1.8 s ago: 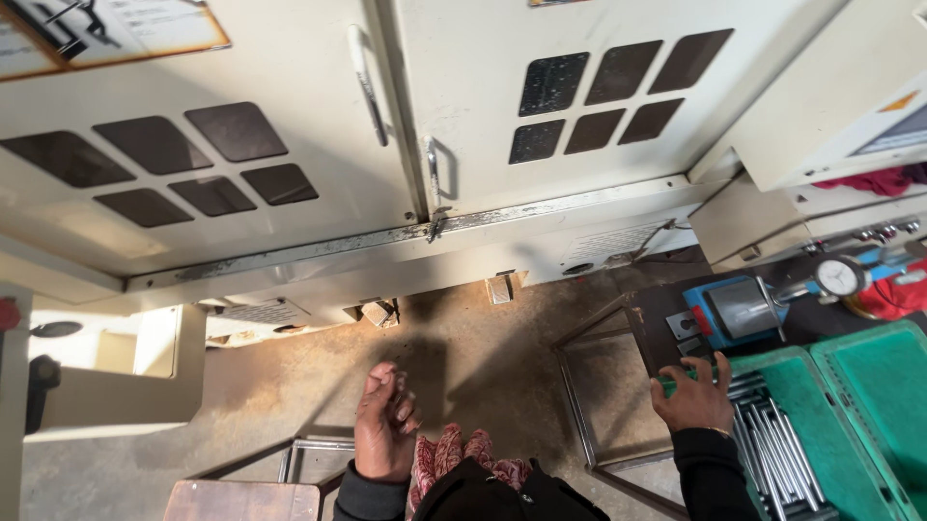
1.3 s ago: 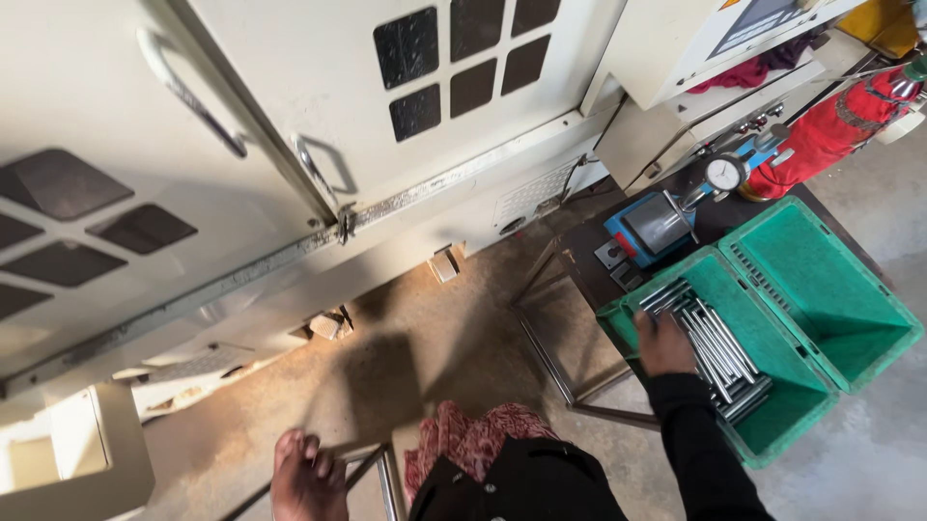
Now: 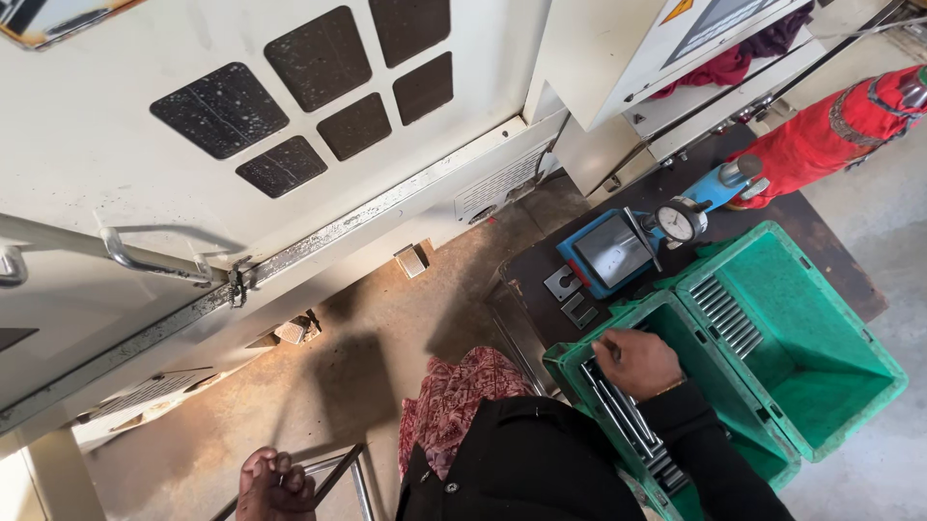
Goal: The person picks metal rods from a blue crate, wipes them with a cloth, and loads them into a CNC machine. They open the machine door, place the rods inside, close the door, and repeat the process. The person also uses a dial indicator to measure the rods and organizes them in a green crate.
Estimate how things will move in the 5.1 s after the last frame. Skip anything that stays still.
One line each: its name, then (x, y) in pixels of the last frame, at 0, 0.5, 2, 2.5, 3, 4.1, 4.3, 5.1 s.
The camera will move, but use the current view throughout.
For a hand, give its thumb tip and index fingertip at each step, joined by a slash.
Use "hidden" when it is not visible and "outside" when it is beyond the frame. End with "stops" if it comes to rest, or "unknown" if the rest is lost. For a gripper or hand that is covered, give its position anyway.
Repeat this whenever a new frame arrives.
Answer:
single steel rod: hidden hidden (612, 384) (630, 368) (609, 364) hidden hidden hidden
left hand: (257, 462)/(268, 455) (308, 442)/(319, 428) (341, 395)/(354, 383) (359, 393)/(372, 383) (361, 409)/(373, 398) (396, 403)/(405, 391) (394, 401)/(405, 389) (410, 396)/(418, 385)
right hand: (597, 344)/(603, 345) (560, 293)/(583, 292) (603, 399)/(614, 385) (682, 358)/(671, 350) (609, 385)/(614, 371) (610, 424)/(624, 425) (634, 401)/(629, 411) (645, 366)/(640, 355)

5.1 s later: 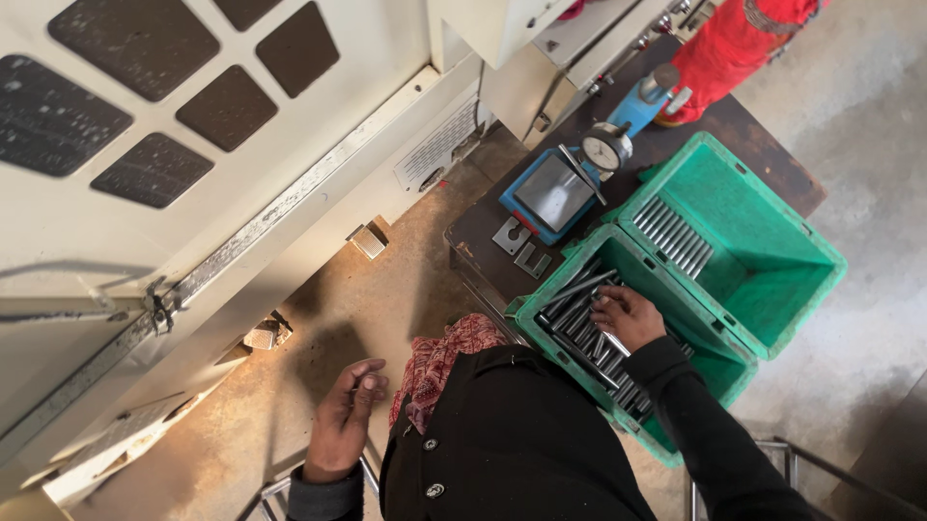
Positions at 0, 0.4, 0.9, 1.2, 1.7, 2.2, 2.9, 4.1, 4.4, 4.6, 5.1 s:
bundle of steel rods: hidden hidden (611, 320) (611, 320) (599, 309) (603, 318) (597, 336) (620, 440) (618, 452) (619, 445) (596, 310)
left hand: (372, 379)/(382, 366) (404, 369)/(411, 357) (417, 411)/(424, 393) (416, 462)/(421, 445) (441, 441)/(443, 424) (584, 394)/(597, 389) (563, 382)/(571, 378) (546, 333)/(569, 338) (530, 332)/(560, 338) (535, 337)/(559, 348) (504, 378)/(512, 351)
right hand: (606, 298)/(601, 288) (598, 337)/(610, 302) (604, 356)/(631, 306) (596, 351)/(628, 302) (592, 331)/(616, 303) (577, 332)/(583, 322) (577, 331)/(597, 339) (557, 401)/(567, 391) (549, 401)/(560, 391) (553, 403)/(561, 386) (581, 285)/(570, 282)

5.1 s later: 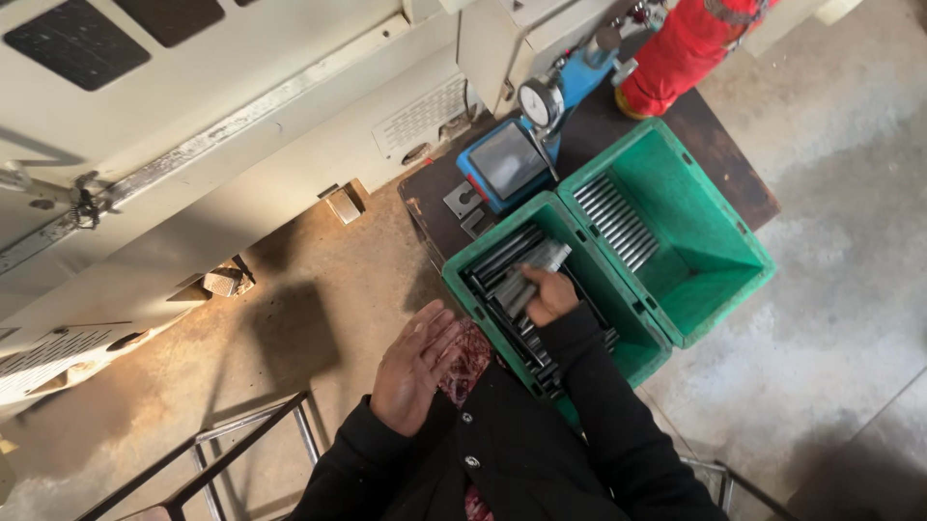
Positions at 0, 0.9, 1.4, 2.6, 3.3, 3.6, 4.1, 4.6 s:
bundle of steel rods: hidden (488, 312) (487, 308) (515, 323) (440, 312) (467, 328) (478, 301) (483, 322)
left hand: (420, 324)/(438, 305) (434, 318)/(458, 307) (442, 320)/(466, 315) (458, 327)/(471, 317) (449, 336)/(460, 312) (466, 325)/(483, 310) (498, 314)/(504, 305) (500, 323)/(502, 304)
right hand: (530, 263)/(521, 259) (496, 329)/(507, 329) (491, 319)/(508, 337) (517, 336)/(522, 349) (556, 307)/(550, 289) (508, 322)/(501, 282) (543, 303)/(494, 301) (507, 318)/(474, 311)

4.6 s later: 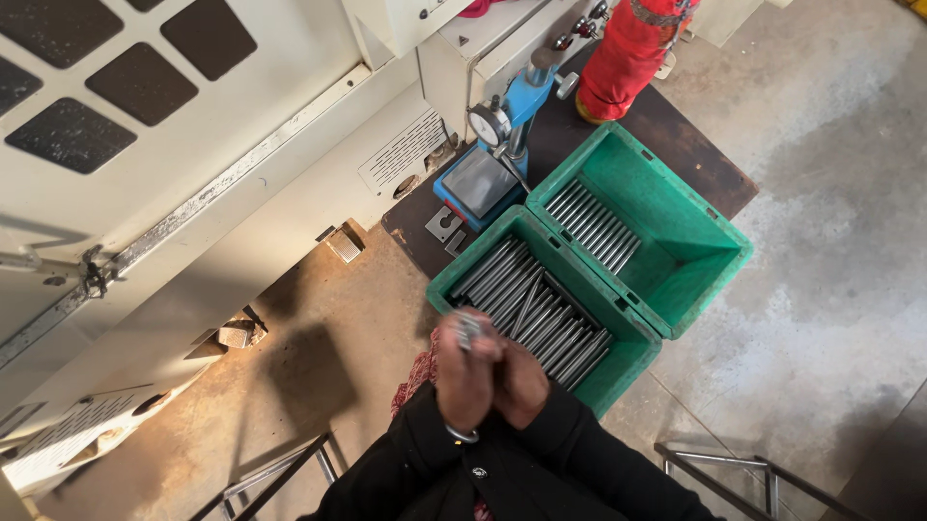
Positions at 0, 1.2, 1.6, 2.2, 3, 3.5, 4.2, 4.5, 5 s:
bundle of steel rods: (469, 337) (475, 363) (469, 355) (437, 360) (469, 356) (480, 333) (541, 394) (515, 356) (528, 278)
left hand: (481, 335)/(484, 317) (466, 323)/(486, 326) (466, 325)/(472, 319) (426, 314)/(437, 319) (474, 315)/(496, 324) (507, 340)/(504, 307) (555, 362)/(547, 348) (547, 347)/(534, 329) (540, 288)/(530, 259)
right hand: (494, 331)/(463, 328) (527, 304)/(529, 264) (582, 359)/(579, 325) (574, 392)/(582, 344) (565, 335)/(542, 332) (537, 295)/(519, 285) (529, 338)/(553, 344) (529, 326)/(511, 307) (559, 320)/(562, 297)

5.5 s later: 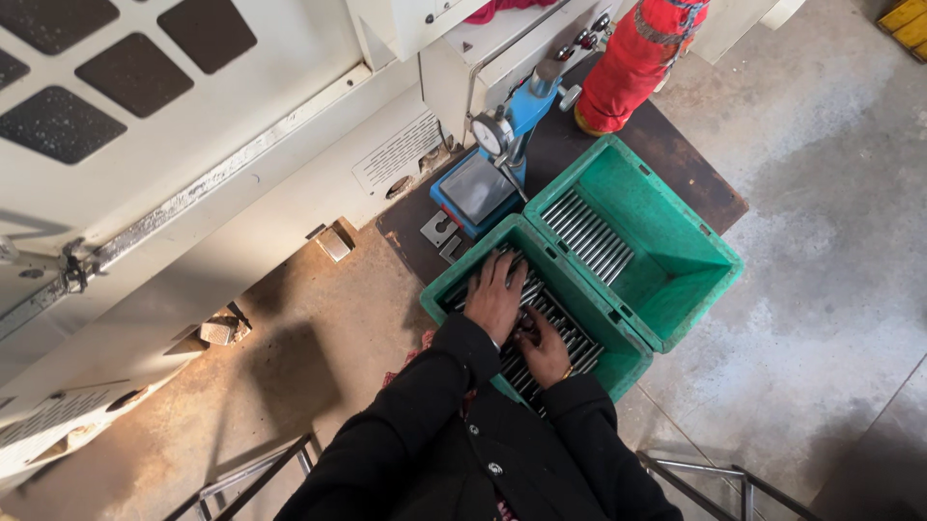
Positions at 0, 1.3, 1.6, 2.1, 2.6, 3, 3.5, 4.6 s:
left hand: (510, 292)/(517, 262) (393, 425)/(372, 394) (310, 518)/(285, 512) outside outside outside outside outside
right hand: (522, 339)/(528, 306) (525, 285)/(530, 268) unknown

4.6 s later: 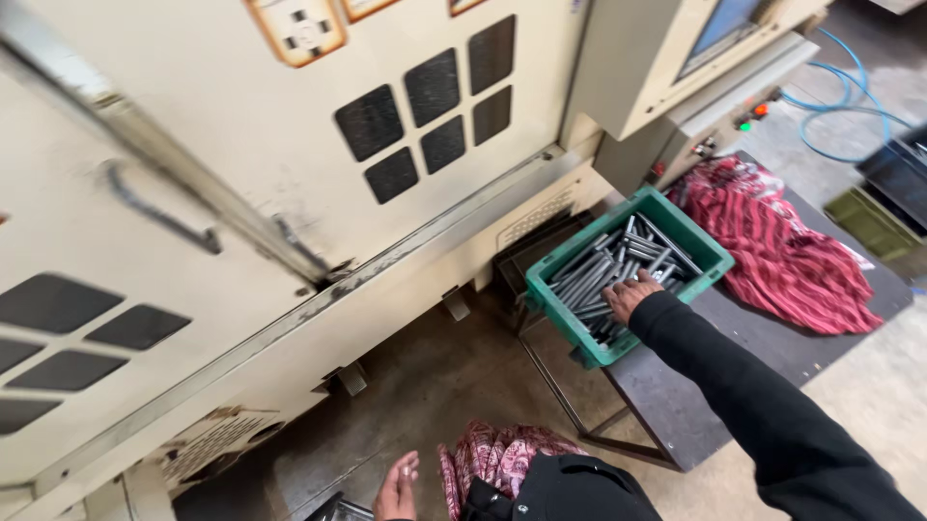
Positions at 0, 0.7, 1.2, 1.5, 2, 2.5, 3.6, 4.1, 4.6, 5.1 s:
pair of steel rods: (626, 287) (557, 361) (481, 390) (517, 377) (600, 346) (608, 304) (527, 333) (524, 335) (417, 354) (407, 361)
red striped cloth: (782, 258) (782, 258) (758, 258) (670, 307) (674, 303) (636, 325) (597, 352) (595, 336) (720, 209) hidden
left hand: (408, 457)/(416, 439) (561, 382)/(554, 378) (488, 394)/(498, 395) (608, 377)/(612, 355) (602, 360)/(609, 372) (617, 351)/(598, 319) (509, 305)/(542, 300) (481, 321)/(509, 316) (362, 347)/(388, 355) (380, 350)/(397, 340)
right hand: (613, 317)/(612, 295) (634, 316)/(639, 285) (784, 277)/(773, 274) (634, 376)/(631, 352) (686, 263)/(686, 253) (612, 310)/(587, 319) (586, 355)/(568, 325) (627, 302)/(625, 279) (715, 210)/(718, 197) (433, 383)/(425, 374)

